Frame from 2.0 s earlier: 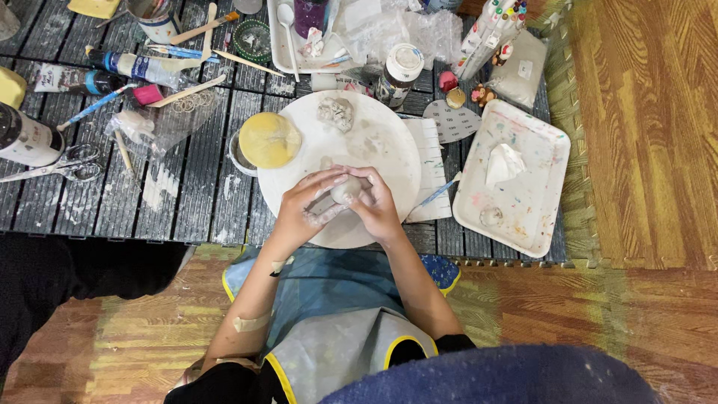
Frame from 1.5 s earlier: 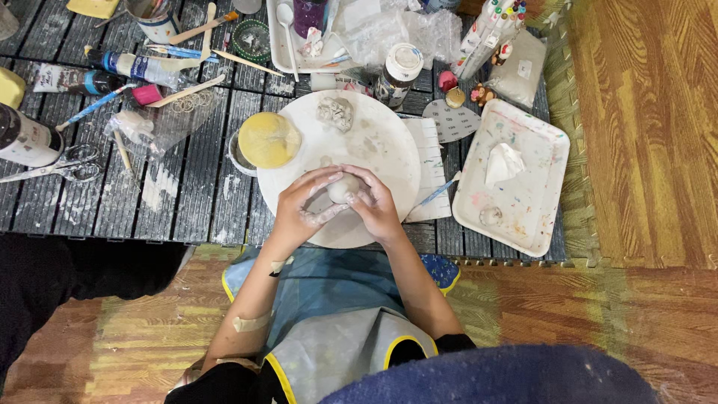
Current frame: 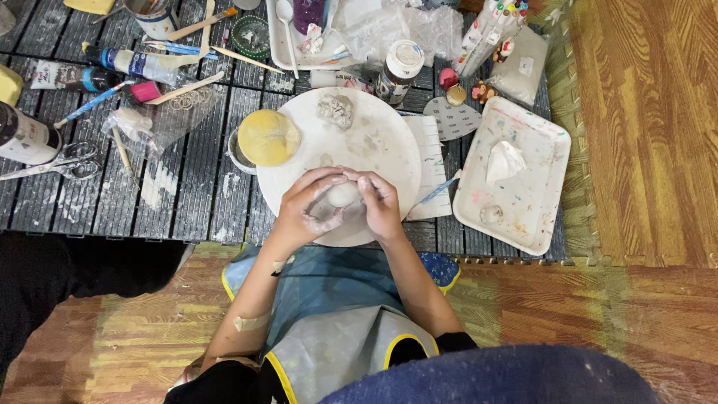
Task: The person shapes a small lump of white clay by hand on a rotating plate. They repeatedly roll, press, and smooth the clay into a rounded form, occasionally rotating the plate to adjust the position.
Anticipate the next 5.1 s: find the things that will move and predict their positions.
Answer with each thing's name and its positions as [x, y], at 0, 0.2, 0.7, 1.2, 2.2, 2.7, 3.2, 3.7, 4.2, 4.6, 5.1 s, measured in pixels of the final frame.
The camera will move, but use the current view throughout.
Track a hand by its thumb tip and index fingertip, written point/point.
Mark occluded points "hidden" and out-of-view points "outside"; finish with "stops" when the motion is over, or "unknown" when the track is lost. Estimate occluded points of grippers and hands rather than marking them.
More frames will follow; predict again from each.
smooth white clay ball: [342, 194] [339, 186] [340, 185] [338, 187] [334, 188] [302, 175] [339, 182] [346, 191] [346, 198] [337, 181] [362, 199]
left hand: [342, 210]/[342, 177] [341, 206]/[338, 169] [337, 205]/[338, 168] [343, 204]/[337, 168] [343, 204]/[328, 171] [281, 162]/[309, 153] [329, 167]/[341, 142] [305, 147]/[358, 131] [316, 149]/[367, 140] [293, 143]/[344, 121] [341, 169]/[363, 117]
right hand: [359, 181]/[346, 174] [359, 183]/[346, 168] [348, 193]/[348, 161] [356, 181]/[345, 162] [364, 177]/[346, 168] [326, 116]/[325, 88] [330, 178]/[324, 157] [346, 204]/[349, 148] [351, 178]/[370, 119] [375, 176]/[385, 118] [384, 184]/[380, 123]

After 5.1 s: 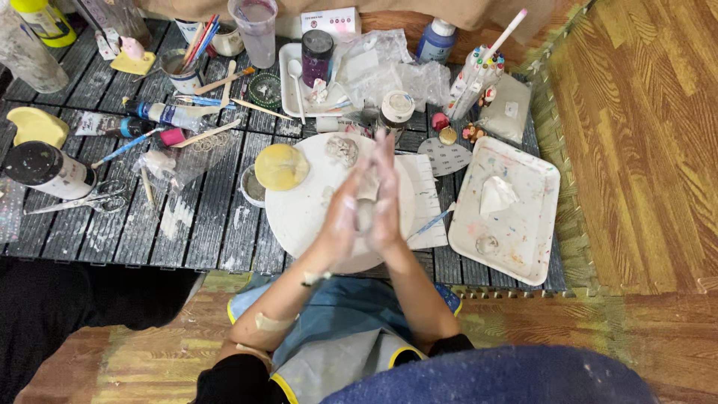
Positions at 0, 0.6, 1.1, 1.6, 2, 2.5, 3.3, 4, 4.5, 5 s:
smooth white clay ball: [365, 214] [364, 209] [372, 194] [374, 208] [376, 208] [378, 207] [350, 191] [355, 192] [353, 195] [353, 203]
left hand: [346, 187]/[365, 145] [340, 171]/[362, 130] [380, 213]/[365, 162] [389, 224]/[378, 168] [378, 207]/[374, 155] [392, 222]/[360, 168] [367, 211]/[350, 159] [365, 208]/[355, 168] [363, 215]/[348, 177] [366, 224]/[348, 181]
right hand: [384, 200]/[380, 150] [381, 204]/[404, 141] [389, 165]/[368, 137] [399, 199]/[387, 141] [393, 182]/[384, 139] [443, 161]/[425, 108] [369, 188]/[345, 181] [375, 195]/[368, 172] [366, 203]/[365, 174] [355, 220]/[370, 182]

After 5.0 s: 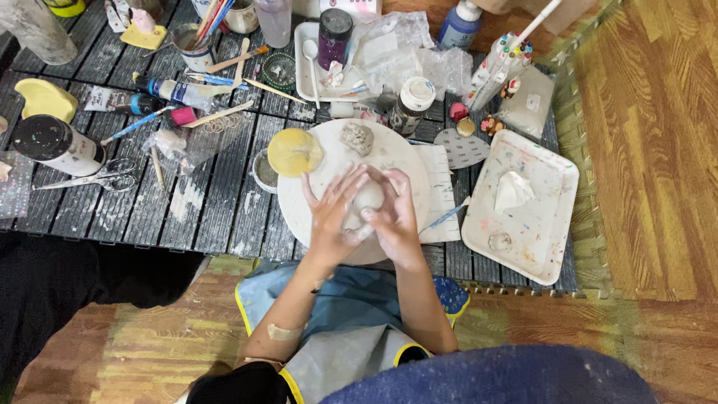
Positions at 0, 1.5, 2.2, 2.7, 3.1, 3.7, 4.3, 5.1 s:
smooth white clay ball: [368, 196] [360, 208] [341, 203] [357, 215] [361, 215] [368, 214] [376, 200] [366, 145]
left hand: [380, 219]/[364, 174] [363, 230]/[360, 184] [358, 262]/[329, 168] [364, 236]/[362, 203] [376, 211]/[377, 178] [373, 196]/[369, 165] [372, 217]/[375, 181] [371, 166]/[364, 125]
right hand: [369, 214]/[386, 175] [404, 186]/[404, 162] [334, 210]/[345, 168] [404, 185]/[394, 174] [408, 188]/[399, 177] [428, 189]/[424, 182] [417, 202]/[409, 192] [369, 168]/[387, 124]

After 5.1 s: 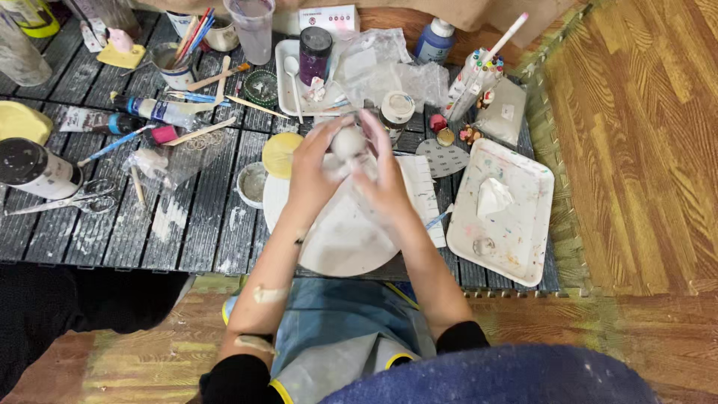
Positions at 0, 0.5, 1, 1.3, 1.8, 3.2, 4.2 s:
left hand: [355, 164]/[345, 123] [346, 150]/[336, 116] [355, 150]/[345, 116] [357, 151]/[346, 116] [362, 153]/[353, 119] [359, 156]/[359, 127] [362, 154]/[351, 120]
right hand: [353, 166]/[368, 120] [344, 152]/[351, 116] [350, 145]/[355, 116] [373, 128]/[358, 113] [375, 131]/[362, 115] [369, 131]/[363, 119] [364, 135]/[359, 113]

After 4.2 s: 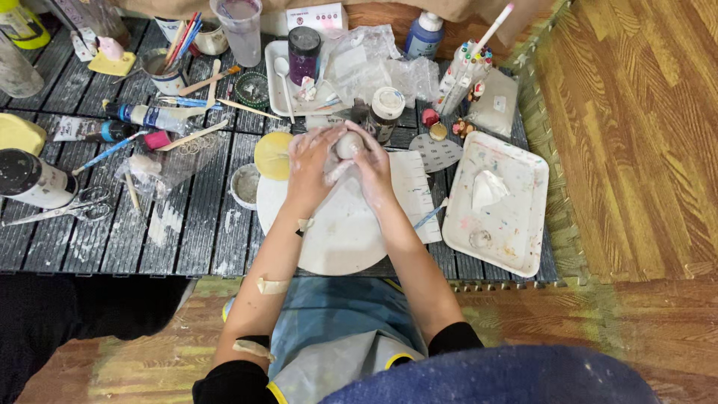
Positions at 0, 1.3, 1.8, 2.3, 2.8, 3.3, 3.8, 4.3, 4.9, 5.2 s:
right hand: [354, 146]/[350, 125] [361, 140]/[346, 126] [363, 138]/[347, 128] [361, 141]/[348, 130] [351, 148]/[342, 136] [343, 155]/[347, 126] [363, 142]/[349, 129] [365, 141]/[349, 130] [351, 150]/[349, 130] [369, 142]/[351, 131]

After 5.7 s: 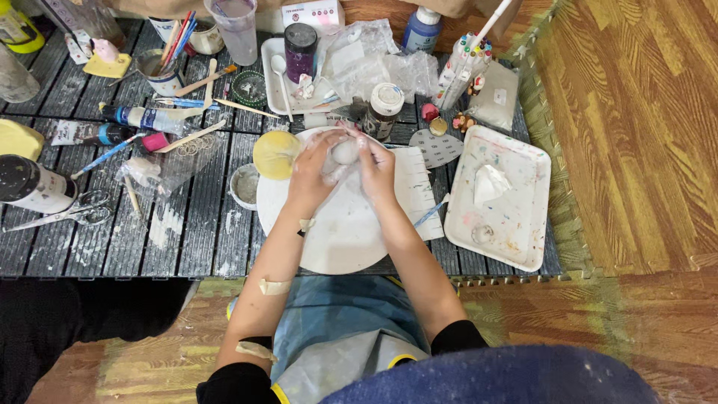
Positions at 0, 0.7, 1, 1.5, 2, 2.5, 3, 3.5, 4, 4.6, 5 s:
left hand: [350, 167]/[342, 137] [350, 163]/[346, 129] [349, 159]/[333, 119] [352, 162]/[338, 124] [354, 160]/[340, 124] [353, 164]/[346, 130] [355, 167]/[349, 133] [358, 165]/[351, 130] [358, 165]/[350, 130] [341, 153]/[349, 128] [362, 170]/[346, 129]
right hand: [360, 140]/[350, 131] [359, 138]/[349, 126] [355, 142]/[346, 127] [375, 136]/[344, 126] [364, 137]/[339, 130] [358, 143]/[342, 128] [370, 138]/[347, 132] [366, 139]/[348, 131] stops

